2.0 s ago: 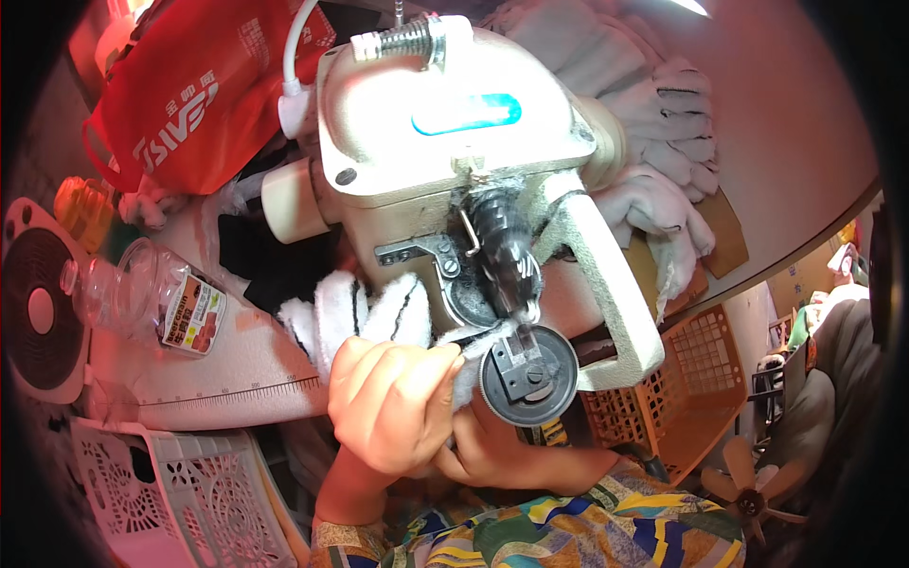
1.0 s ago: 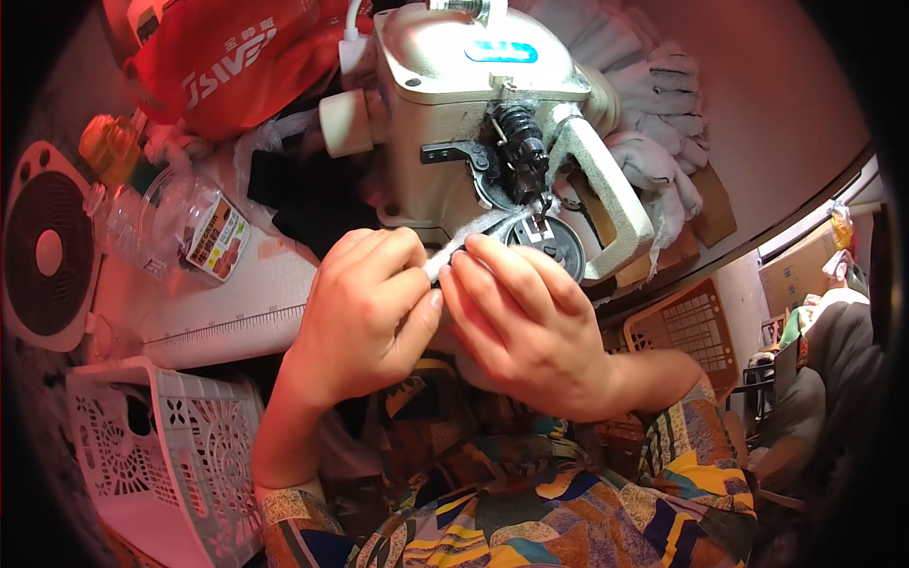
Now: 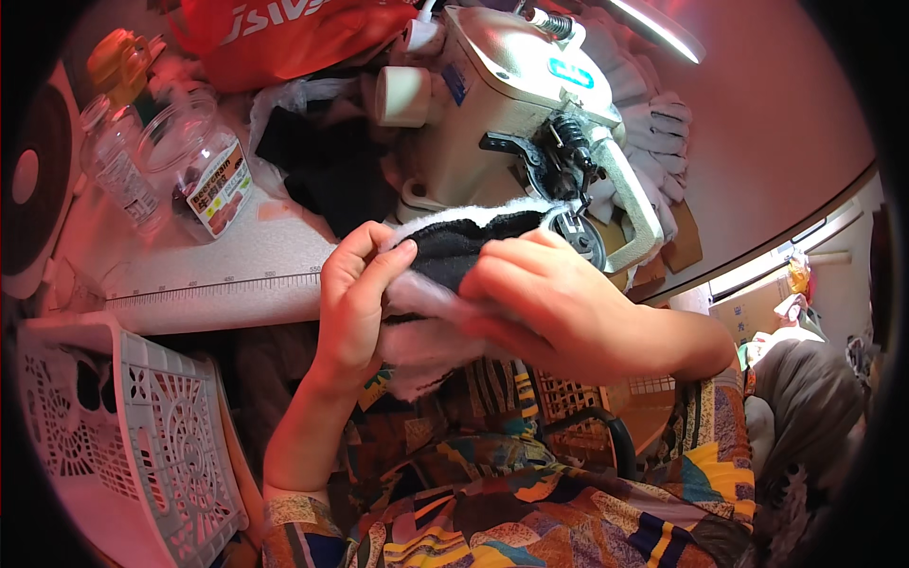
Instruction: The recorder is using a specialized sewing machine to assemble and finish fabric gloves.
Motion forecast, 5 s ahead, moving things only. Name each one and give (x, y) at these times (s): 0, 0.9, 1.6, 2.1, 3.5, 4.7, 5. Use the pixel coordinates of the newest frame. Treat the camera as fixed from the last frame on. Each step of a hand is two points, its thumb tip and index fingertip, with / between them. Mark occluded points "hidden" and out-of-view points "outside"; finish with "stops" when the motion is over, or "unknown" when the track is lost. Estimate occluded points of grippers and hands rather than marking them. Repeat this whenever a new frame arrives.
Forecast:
white fleece glove with black lining: (443, 291) (480, 335) (482, 346) (475, 340) (499, 299) (512, 302) (514, 307)
left hand: (405, 244)/(402, 259) (423, 289)/(425, 298) (404, 302)/(431, 309) (418, 310)/(406, 308) (443, 273)/(466, 245) (466, 272)/(471, 251) (468, 270)/(466, 253)
right hand: (474, 342)/(479, 309) (479, 310)/(483, 299) (452, 311)/(483, 301) (503, 323)/(491, 297) (518, 237)/(535, 221) (529, 268)/(522, 247) (529, 256)/(534, 232)

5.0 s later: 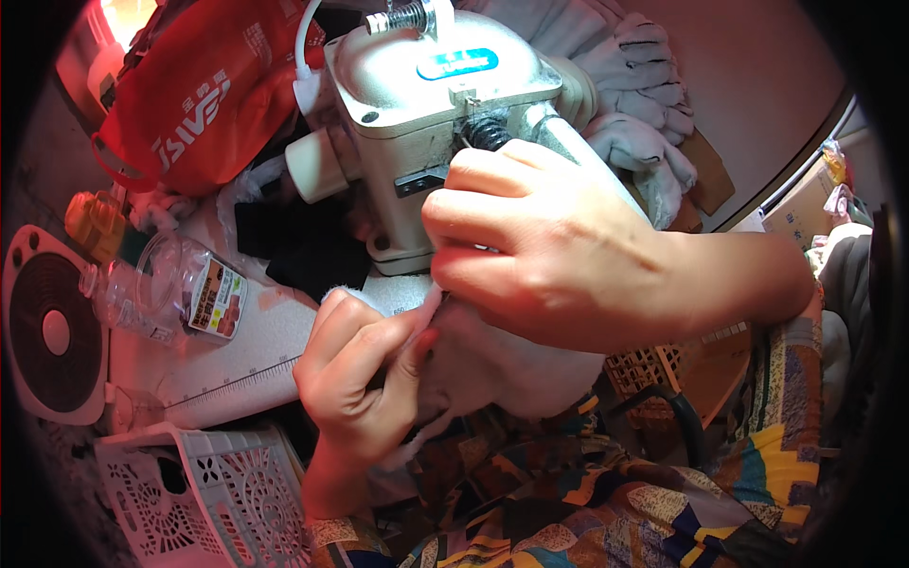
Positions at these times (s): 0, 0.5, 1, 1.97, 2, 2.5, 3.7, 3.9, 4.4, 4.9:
white fleece glove with black lining: (483, 362) (479, 367) (471, 304) (477, 284) (474, 283) (525, 241) (471, 292) (475, 304) (471, 298) (483, 306)
left hand: (432, 329)/(418, 317) (439, 315)/(427, 289) (431, 302)/(415, 283) (468, 263)/(464, 249) (467, 264)/(463, 249) (468, 261)/(459, 245) (467, 264)/(462, 263) (452, 257)/(452, 271) (424, 262)/(450, 252) (469, 271)/(462, 256)
right hand: (485, 302)/(481, 276) (471, 303)/(464, 272) (436, 425)/(399, 404) (461, 399)/(436, 386) (463, 397)/(438, 385) (518, 352)/(513, 323) (474, 313)/(463, 257) (470, 271)/(466, 251) (460, 249)/(456, 238) (465, 262)/(461, 241)

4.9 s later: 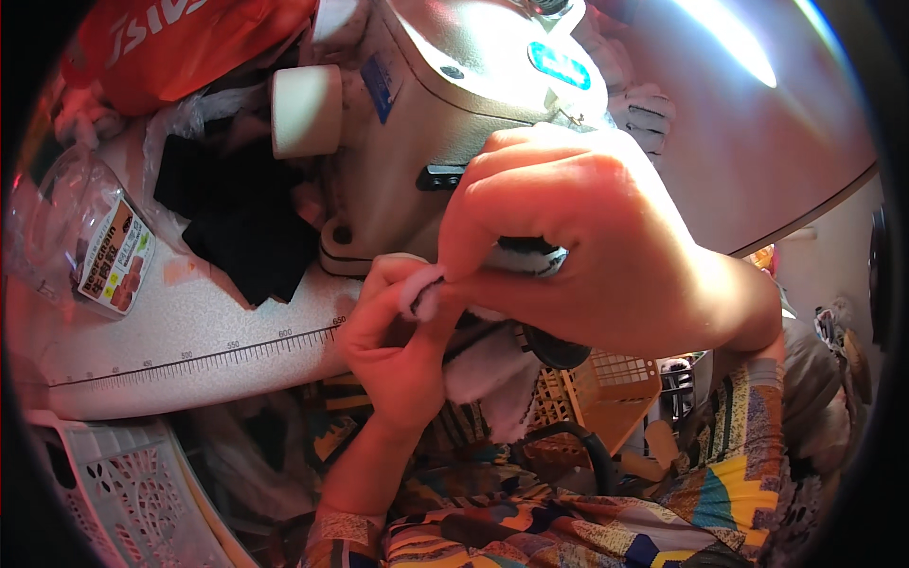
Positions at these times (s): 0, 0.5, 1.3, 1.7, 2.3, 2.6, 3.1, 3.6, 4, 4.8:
white fleece glove with black lining: (480, 348) (497, 322) (554, 277) (550, 277) (513, 401) (480, 400) (478, 396) (462, 399) (429, 319) (415, 336)
left hand: (459, 297)/(452, 276) (427, 305)/(435, 273) (511, 296)/(501, 288) (491, 305)/(480, 286) (489, 307)/(490, 292) (464, 304)/(481, 288) (463, 306)/(478, 285) (447, 322)/(463, 287) (467, 333)/(454, 294) (477, 313)/(475, 295)
right hand: (473, 289)/(486, 264) (855, 367)/(803, 214) (775, 280)/(745, 233) (583, 274)/(575, 247) (521, 304)/(532, 271) (495, 337)/(471, 307) (476, 339)/(481, 314) (457, 354)/(465, 318) (431, 367)/(444, 337) (429, 384)/(437, 355)

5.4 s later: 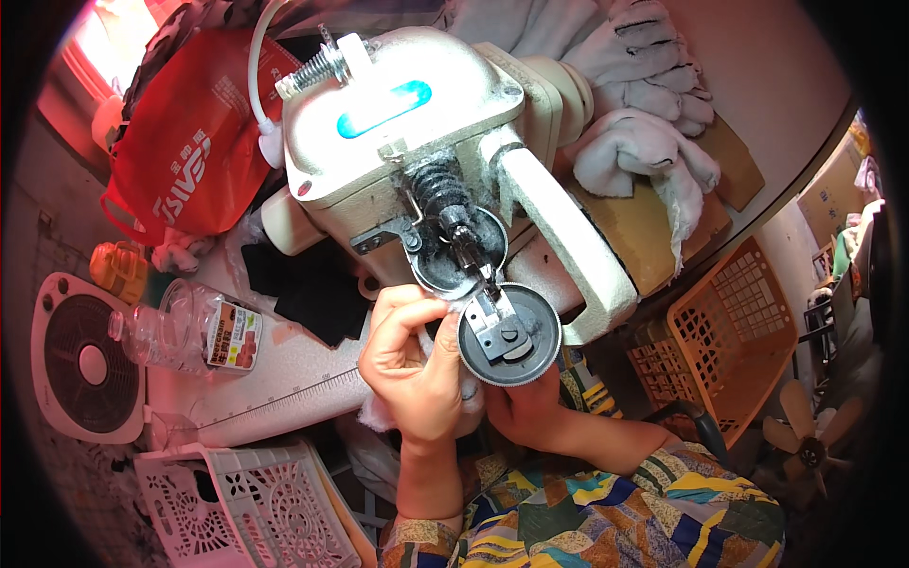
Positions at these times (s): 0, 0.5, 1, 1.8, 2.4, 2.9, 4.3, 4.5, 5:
white fleece glove with black lining: (433, 341) (452, 344) (426, 360) (435, 357) (451, 335) (335, 342) (416, 414) (425, 407) (411, 383)
left hand: (461, 314)/(451, 306) (448, 314)/(439, 310) (446, 334)/(445, 322) (457, 340)/(445, 326) (429, 338)/(421, 348) (441, 327)/(441, 323) (436, 486)/(384, 367) (490, 434)/(399, 370) (402, 355)/(379, 317)
right hand: (479, 378)/(472, 359) (473, 381)/(468, 360) (463, 382)/(459, 358) (459, 387)/(451, 352) (448, 400)/(443, 363) (434, 397)/(433, 360) (466, 440)/(446, 432) (478, 444)/(454, 436) (465, 460)/(454, 431)

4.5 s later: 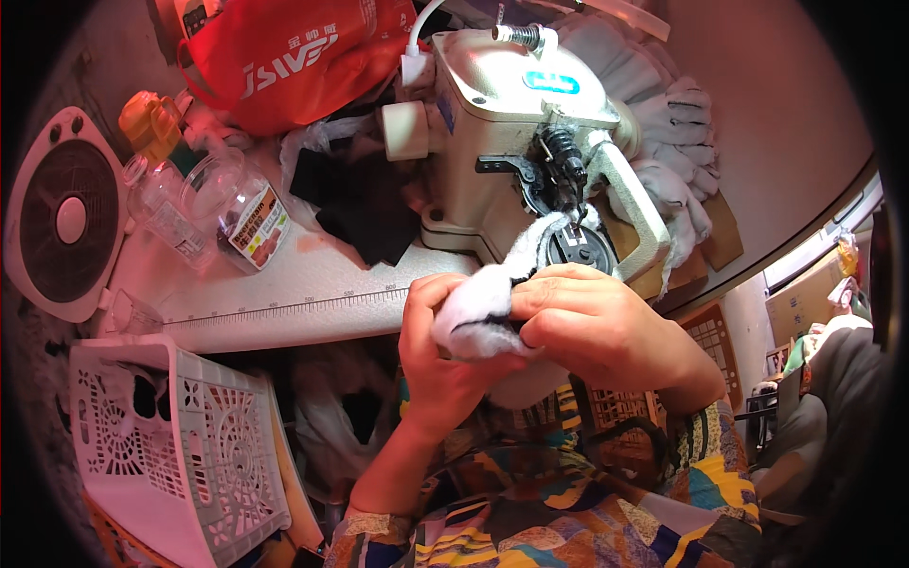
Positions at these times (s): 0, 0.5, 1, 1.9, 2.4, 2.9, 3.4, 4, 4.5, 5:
white fleece glove with black lining: (490, 315) (482, 290) (471, 293) (484, 344) (483, 345) (481, 348) (512, 380) (444, 371) (489, 361) (519, 332)
left hand: (535, 355)/(465, 282) (476, 268)/(457, 235) (428, 254)/(442, 250) (408, 317)/(432, 304) (395, 317)/(416, 326) (378, 320)/(394, 322) (409, 297)/(370, 180) (384, 269)/(358, 264) (420, 279)/(427, 258) (451, 292)/(452, 269)
right hand: (533, 355)/(525, 335) (516, 371)/(523, 333) (499, 328)/(509, 311) (445, 321)/(456, 301) (464, 334)/(465, 311) (458, 288)/(463, 264) (425, 324)/(424, 296) (359, 241)/(371, 221) (466, 255)/(467, 236) (544, 261)/(556, 253)

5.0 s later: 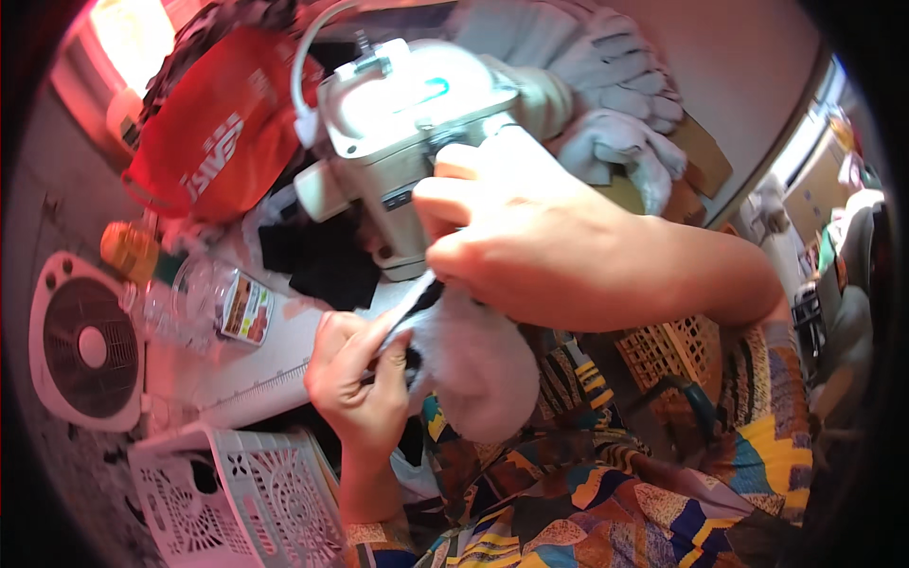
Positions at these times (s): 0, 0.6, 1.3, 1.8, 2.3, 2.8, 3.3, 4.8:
white fleece glove with black lining: (469, 355) (459, 359) (501, 376) (459, 407) (449, 309) (461, 301) (461, 296) (464, 281)
left hand: (401, 331)/(392, 311) (404, 328)/(394, 310) (433, 301)/(410, 283) (360, 304)/(357, 290) (403, 308)/(396, 300) (448, 265)/(435, 259) (453, 258)/(450, 242) (468, 284)/(446, 258)
right hand: (467, 282)/(481, 267) (461, 297)/(466, 289) (451, 309)/(445, 278) (369, 334)/(379, 310) (425, 401)/(403, 381) (443, 392)/(430, 371) (453, 379)/(439, 366) (473, 287)/(450, 262)

